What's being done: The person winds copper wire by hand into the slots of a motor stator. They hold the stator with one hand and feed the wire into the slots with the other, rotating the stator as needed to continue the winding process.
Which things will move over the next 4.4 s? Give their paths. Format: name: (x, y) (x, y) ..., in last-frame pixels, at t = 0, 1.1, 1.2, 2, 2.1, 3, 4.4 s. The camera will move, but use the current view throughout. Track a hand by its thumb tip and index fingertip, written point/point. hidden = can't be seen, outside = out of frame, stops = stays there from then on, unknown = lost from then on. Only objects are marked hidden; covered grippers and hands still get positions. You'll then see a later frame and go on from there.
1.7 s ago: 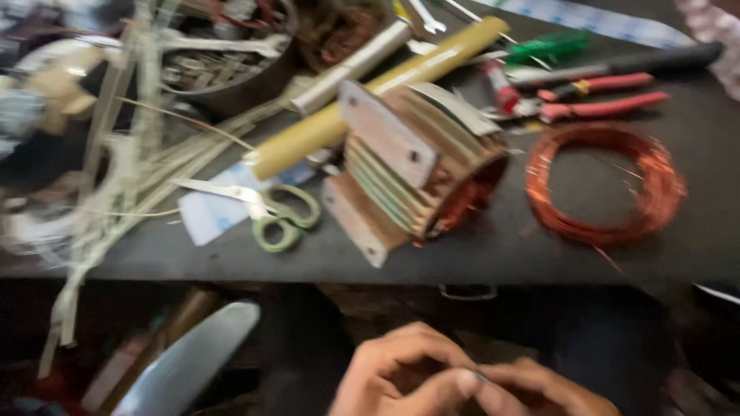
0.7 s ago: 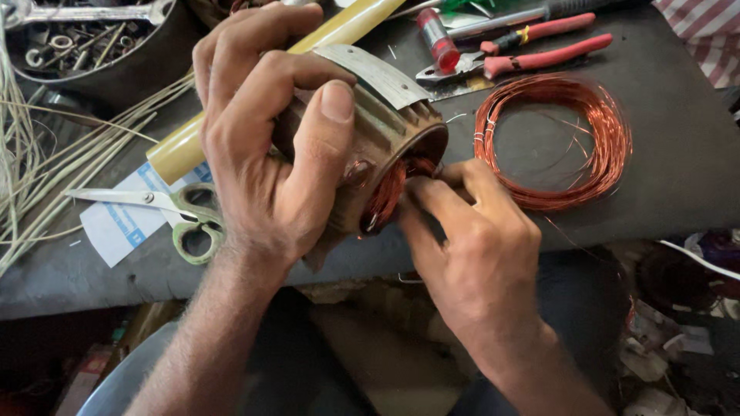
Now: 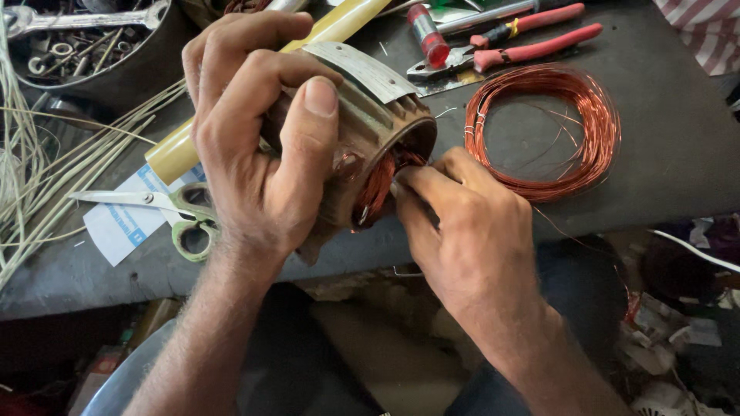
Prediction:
left hand: (326, 92)/(323, 78) (320, 92)/(307, 114) (320, 89)/(307, 111) (315, 102)/(303, 117) (321, 98)/(308, 114) (302, 106)/(288, 123) (309, 110)/(292, 133)
right hand: (399, 194)/(401, 174) (390, 199)/(398, 180) (388, 206)/(401, 180) (402, 199)/(410, 183) (402, 194)/(405, 180) (393, 202)/(387, 174) (394, 217)/(412, 192)

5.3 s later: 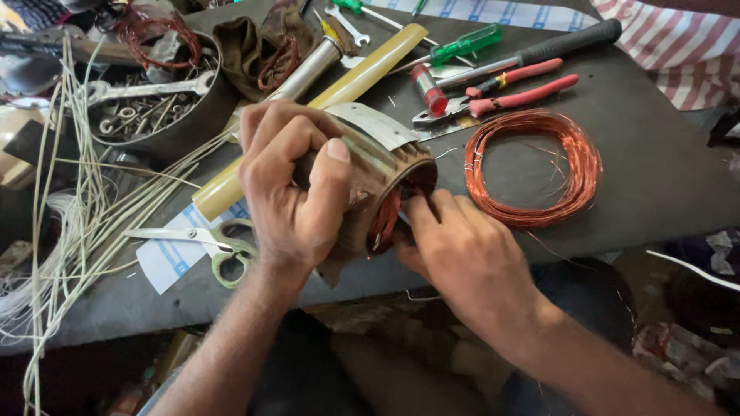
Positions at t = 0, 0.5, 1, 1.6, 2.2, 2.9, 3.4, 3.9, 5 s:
rusty finned motor stator with copper windings: (356, 185) (352, 183) (284, 187) (254, 196) (266, 192) (259, 193) (295, 192) (330, 186) (340, 182)
left hand: (339, 149)/(324, 167) (318, 164)/(315, 165) (254, 148)/(274, 142) (250, 166)/(269, 164) (248, 178)/(267, 174) (243, 187)/(263, 181) (263, 187)/(285, 179) (315, 147)/(327, 156) (322, 147)/(340, 148)
right hand: (406, 240)/(417, 199) (409, 239)/(416, 217) (390, 241)/(398, 222) (383, 246)/(383, 202) (395, 248)/(383, 212) (392, 249)/(390, 226) (406, 240)/(406, 227) (405, 233)/(416, 211) (411, 229)/(416, 210)

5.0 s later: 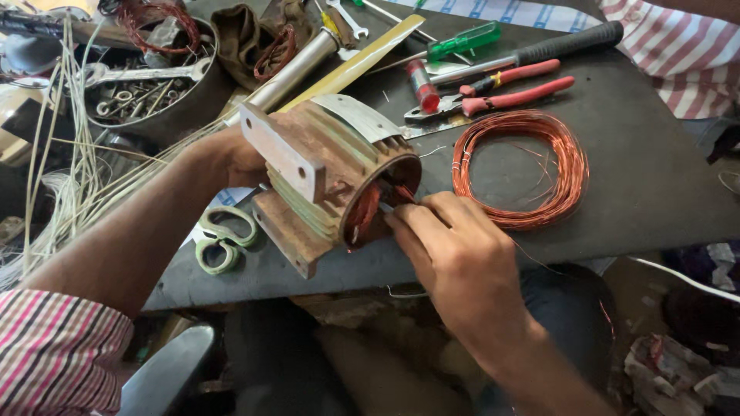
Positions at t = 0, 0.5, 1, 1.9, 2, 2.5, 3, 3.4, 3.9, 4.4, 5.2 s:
rusty finned motor stator with copper windings: (333, 176) (339, 180) (333, 178) (340, 177) (338, 177) (333, 178) (347, 178) (354, 179) (342, 179) (328, 187) (321, 186)
left hand: (316, 139)/(334, 141) (309, 132)/(322, 134) (307, 137)/(318, 136) (314, 141)/(326, 135) (313, 138)/(325, 136) (307, 160)/(315, 151) (319, 164)/(329, 154) (325, 147)/(337, 146) (314, 148)/(329, 141) (298, 159)/(287, 141) (298, 170)/(307, 160)
right hand: (392, 227)/(398, 208) (401, 220)/(401, 204) (393, 238)/(400, 197) (393, 223)/(402, 208) (394, 222)/(401, 212) (398, 216)/(392, 198) (413, 227)/(412, 211) (401, 244)/(415, 216) (391, 222)/(401, 205) (395, 225)/(392, 197) (410, 244)/(399, 219)

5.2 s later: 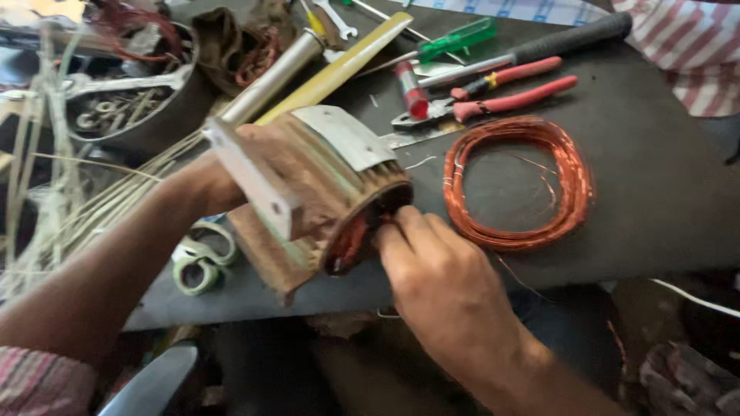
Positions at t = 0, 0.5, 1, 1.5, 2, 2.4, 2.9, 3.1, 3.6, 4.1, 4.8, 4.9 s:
rusty finned motor stator with copper windings: (314, 194) (358, 133) (375, 170) (323, 180) (314, 181) (283, 172) (254, 166) (259, 169) (275, 173) (286, 176) (318, 186) (322, 187)
left hand: (290, 179)/(299, 167) (350, 143)/(361, 134) (307, 153)/(317, 139) (297, 153)/(311, 141) (291, 157)/(301, 152) (271, 184)/(283, 146) (253, 182)/(258, 142) (255, 184)/(262, 145) (265, 199)/(278, 160) (268, 173)/(277, 150) (298, 160)/(314, 143) (302, 159)/(313, 149)
right hand: (403, 263)/(390, 236) (192, 366)/(70, 283) (417, 237)/(420, 208) (390, 230)/(378, 208) (375, 241)/(389, 234) (364, 243)/(381, 239) (348, 242)/(367, 230) (347, 241)/(367, 226) (353, 236)/(366, 224) (371, 242)/(371, 230) (413, 237)/(458, 200) (413, 228)/(447, 190)

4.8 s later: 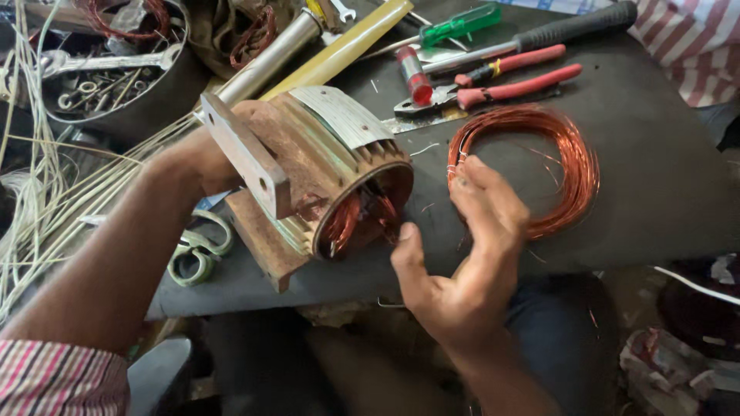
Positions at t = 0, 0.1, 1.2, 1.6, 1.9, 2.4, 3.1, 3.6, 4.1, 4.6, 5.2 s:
rusty finned motor stator with copper windings: (312, 176) (316, 177) (318, 172) (316, 178) (318, 179) (313, 181) (317, 183) (335, 180) (340, 176) (278, 198) (294, 192)
left hand: (292, 148)/(309, 131) (297, 148)/(308, 138) (298, 154)/(315, 129) (298, 142)/(311, 117) (295, 117)/(311, 104) (299, 149)/(312, 109) (295, 153)/(313, 109) (300, 165)/(318, 119) (315, 124)/(321, 129) outside/(5, 104) (356, 278)/(236, 150)
right hand: (412, 225)/(461, 185) (412, 216)/(449, 175) (349, 230)/(369, 188) (340, 220)/(347, 183) (337, 216)/(357, 200) (327, 226)/(361, 219) (346, 229)/(371, 211) (379, 215)/(399, 210) (441, 225)/(435, 192) outside/(622, 127) (460, 58)/(423, 40)

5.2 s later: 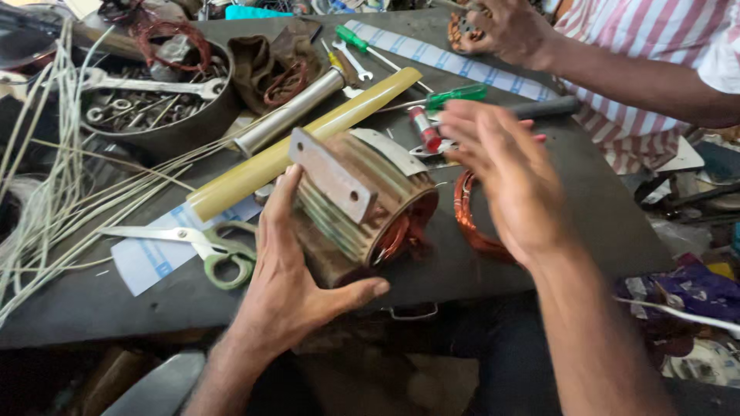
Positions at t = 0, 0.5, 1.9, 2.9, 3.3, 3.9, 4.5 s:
rusty finned motor stator with copper windings: (356, 206) (355, 210) (380, 178) (344, 175) (293, 186) (299, 177) (287, 179)
left hand: (377, 289)/(284, 171) (370, 284)/(306, 195) (360, 133)/(357, 141) (275, 160)/(278, 165) (231, 165)/(230, 163) (262, 156)/(265, 168) (246, 190)/(258, 167)
right hand: (480, 118)/(444, 102) (395, 128)/(351, 130) (384, 225)/(386, 215) (369, 220)/(369, 215) (346, 253)/(367, 229) (412, 236)/(405, 218) (398, 252)/(394, 213)

